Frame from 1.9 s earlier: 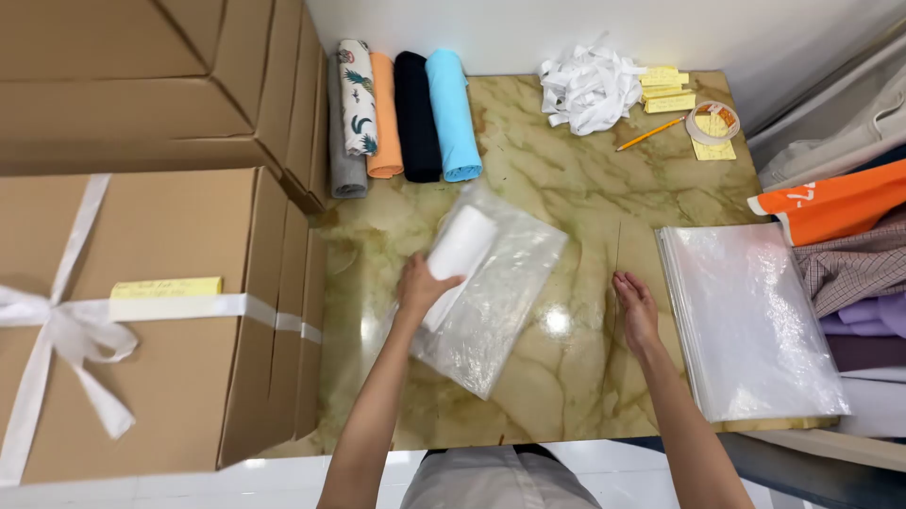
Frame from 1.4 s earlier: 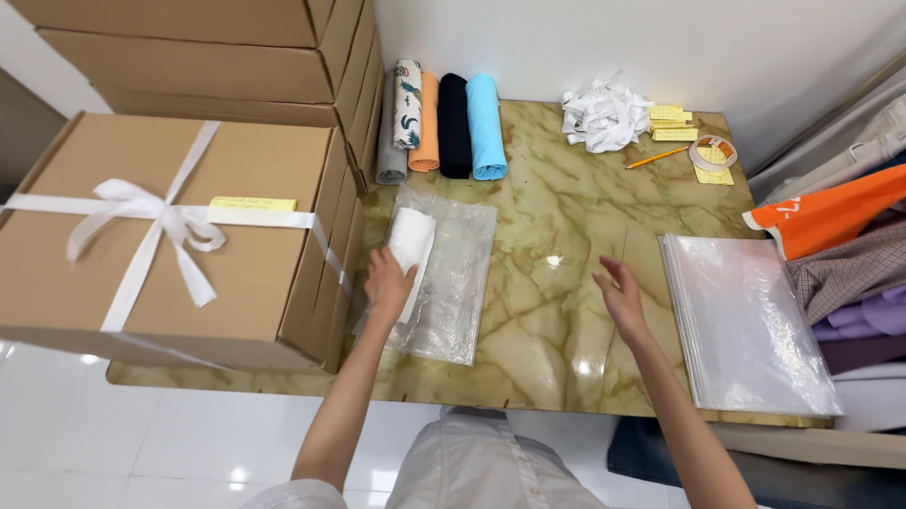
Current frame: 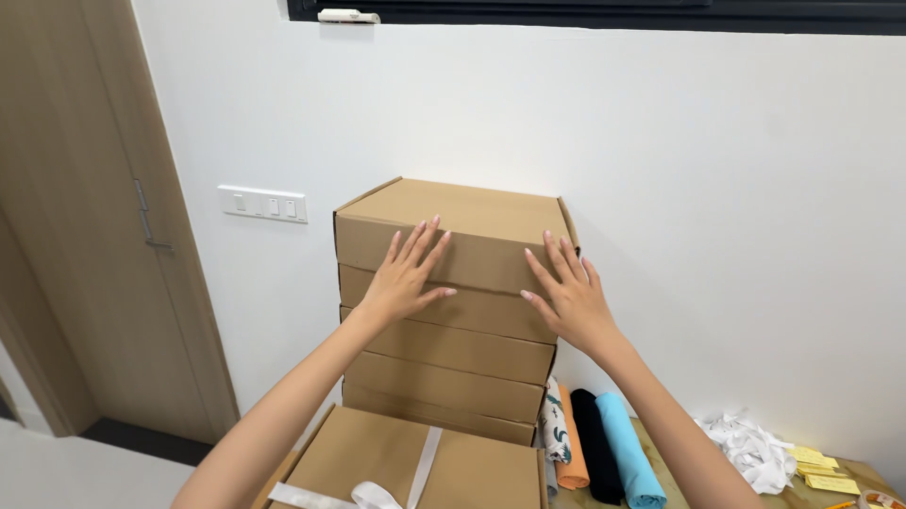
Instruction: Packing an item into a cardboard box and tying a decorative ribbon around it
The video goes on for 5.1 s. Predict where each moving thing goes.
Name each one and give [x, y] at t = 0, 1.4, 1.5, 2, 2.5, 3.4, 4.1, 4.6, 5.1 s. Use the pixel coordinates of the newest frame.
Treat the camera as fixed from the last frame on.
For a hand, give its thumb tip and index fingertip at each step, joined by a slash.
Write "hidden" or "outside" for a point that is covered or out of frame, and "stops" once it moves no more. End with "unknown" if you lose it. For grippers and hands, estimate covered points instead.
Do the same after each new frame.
plain brown cardboard box: [453, 233] outside outside outside outside outside outside outside outside
left hand: [453, 294]/[450, 236] outside outside outside outside outside outside [664, 408]/[663, 415] [665, 402]/[658, 402]
right hand: [526, 295]/[526, 255] outside outside outside outside outside outside outside [905, 456]/[895, 448]

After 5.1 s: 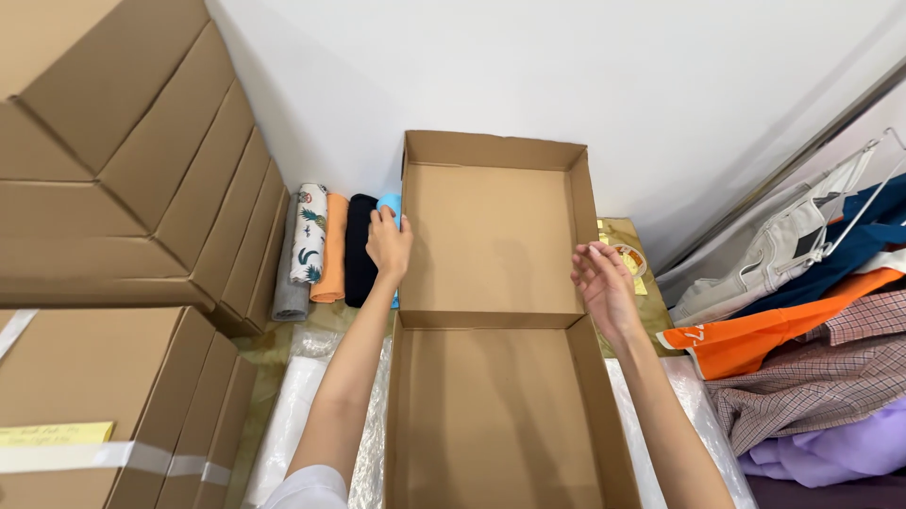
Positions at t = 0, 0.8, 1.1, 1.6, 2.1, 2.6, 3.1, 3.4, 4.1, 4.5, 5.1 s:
clear plastic bag with rolled white cloth: [309, 410] [309, 410] [309, 410] [338, 419] [341, 416] [341, 409] [325, 402] [315, 393] [492, 438] [502, 419] [500, 374]
left hand: [401, 217]/[393, 218] [280, 467]/[288, 464] outside [266, 508]/outside outside [279, 466]/[263, 478] [267, 455]/[235, 459] [238, 471]/[208, 459] [401, 430]/[399, 418] [434, 385]/[417, 383] [436, 328]/[437, 332]
right hand: [594, 252]/[591, 243] [510, 379]/[504, 374] [438, 427]/[435, 423] [348, 456]/[344, 450] [356, 461]/[353, 455] [347, 464]/[345, 459] [354, 459]/[356, 451] [366, 444]/[362, 444] [612, 392]/[545, 379] [561, 395]/[566, 391] [569, 339]/[567, 341]

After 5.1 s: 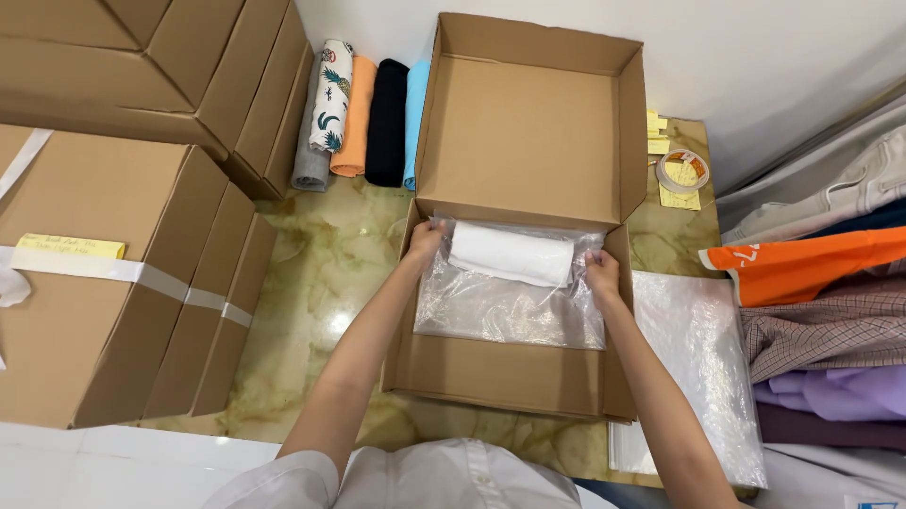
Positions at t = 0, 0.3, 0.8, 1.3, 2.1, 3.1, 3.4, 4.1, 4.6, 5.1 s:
plain brown cardboard box: [521, 219] [521, 219] [521, 219] [521, 219] [517, 281] [459, 327] [461, 334] [470, 343] [469, 332] [464, 327]
left hand: [442, 219]/[444, 225] [432, 226]/[432, 232] [437, 154]/[412, 168] [415, 138]/[415, 161] [404, 262]/[411, 258] [337, 317]/[336, 290] [330, 348]/[324, 319] [330, 366]/[332, 326] [362, 379]/[331, 358] [355, 381]/[336, 385]
right hand: [589, 251]/[586, 252] [589, 260]/[590, 263] [608, 282]/[612, 243] [605, 283]/[609, 245] [618, 283]/[619, 268] [571, 336]/[588, 304] [571, 354]/[584, 332] [612, 370]/[625, 323] [572, 394]/[602, 356] [574, 396]/[572, 374]

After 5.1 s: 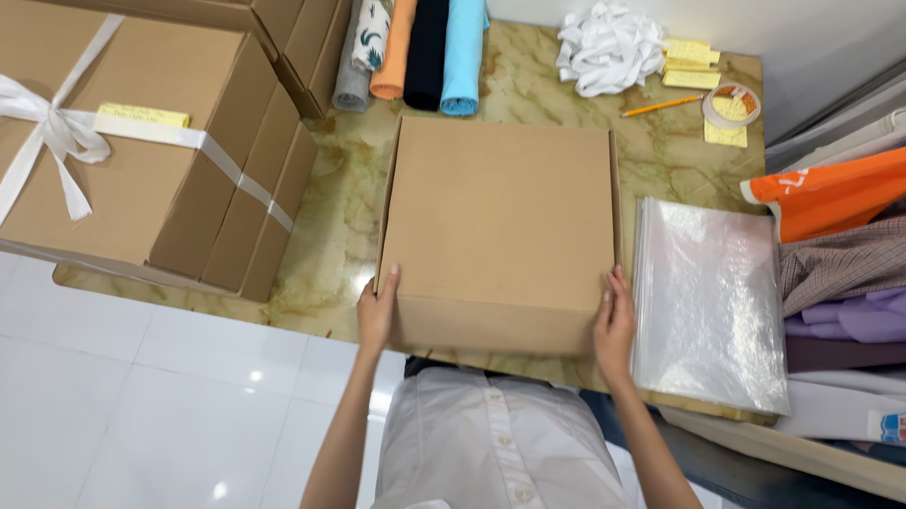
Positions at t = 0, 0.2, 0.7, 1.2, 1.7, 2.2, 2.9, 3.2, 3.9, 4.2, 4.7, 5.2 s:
plain brown cardboard box: [501, 230] [501, 230] [500, 224] [497, 225] [493, 221] [486, 219] stops
long white ribbon: hidden hidden hidden hidden hidden hidden hidden hidden hidden hidden [586, 15] [578, 81]
left hand: [398, 260]/[377, 275] [378, 283]/[382, 281] [378, 286]/[374, 279] [377, 291]/[377, 285] [369, 272]/[372, 276] [389, 223]/[381, 205] [469, 125]/[467, 108] [467, 83]/[460, 114] [461, 62]/[459, 91] [462, 65]/[459, 94] [563, 9]/[593, 53] [601, 61]/[598, 77]
right hand: [606, 295]/[607, 274] [613, 302]/[625, 281] [565, 328]/[616, 301] [611, 279]/[625, 286] [609, 272]/[604, 288] [593, 227]/[601, 220] [615, 159]/[611, 159] [594, 94]/[592, 92] [554, 62]/[567, 51] [567, 39]/[575, 34] [592, 11]/outside [620, 55]/[598, 74]

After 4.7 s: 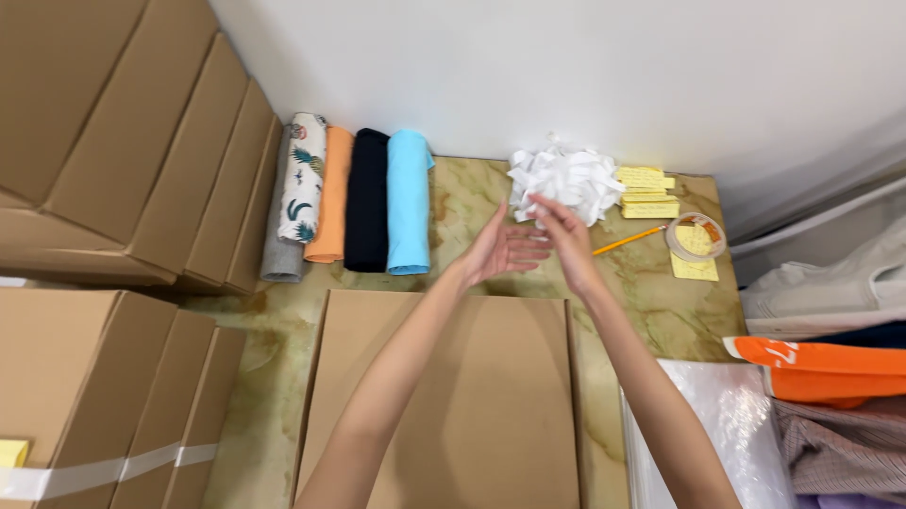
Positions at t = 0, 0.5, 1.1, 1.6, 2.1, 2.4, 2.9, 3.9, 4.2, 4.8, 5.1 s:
long white ribbon: [532, 212] [532, 260] [522, 266] [543, 416] [428, 461] outside outside outside outside outside outside
left hand: [505, 197]/[544, 233] [554, 236]/[553, 248] [395, 244]/[379, 237] [560, 410]/[559, 429] [321, 458]/[325, 437] outside outside outside outside outside outside
right hand: [538, 211]/[532, 193] [575, 246]/[553, 254] [643, 231]/[635, 228] [584, 317]/[572, 312] [622, 375]/[620, 391] [519, 489]/[503, 500] outside outside outside outside outside

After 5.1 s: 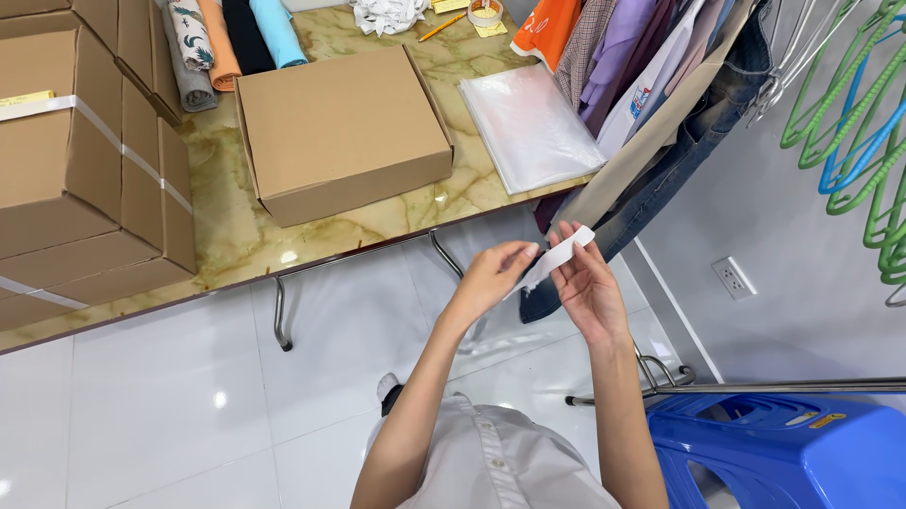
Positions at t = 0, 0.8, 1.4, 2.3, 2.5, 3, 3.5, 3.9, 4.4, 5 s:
long white ribbon: [549, 262] [523, 261] [504, 268] [493, 283] [502, 279] [497, 285] [502, 283] [497, 279] [493, 278] [476, 239]
left hand: [535, 249]/[540, 249] [484, 268]/[481, 275] [513, 277]/[511, 280] [499, 276]/[498, 283] [502, 273]/[503, 282] [492, 275]/[495, 283] [497, 294]/[494, 291] [484, 313]/[479, 306] [472, 297]/[470, 291] [394, 239]/[377, 245]
right hand: [577, 248]/[574, 224] [614, 254]/[617, 239] [502, 257]/[510, 281] [518, 252]/[493, 250] [503, 260]/[515, 280] [512, 293]/[511, 289] [499, 281]/[507, 291] [511, 278]/[509, 276] [519, 267]/[517, 261] [566, 234]/[574, 239]

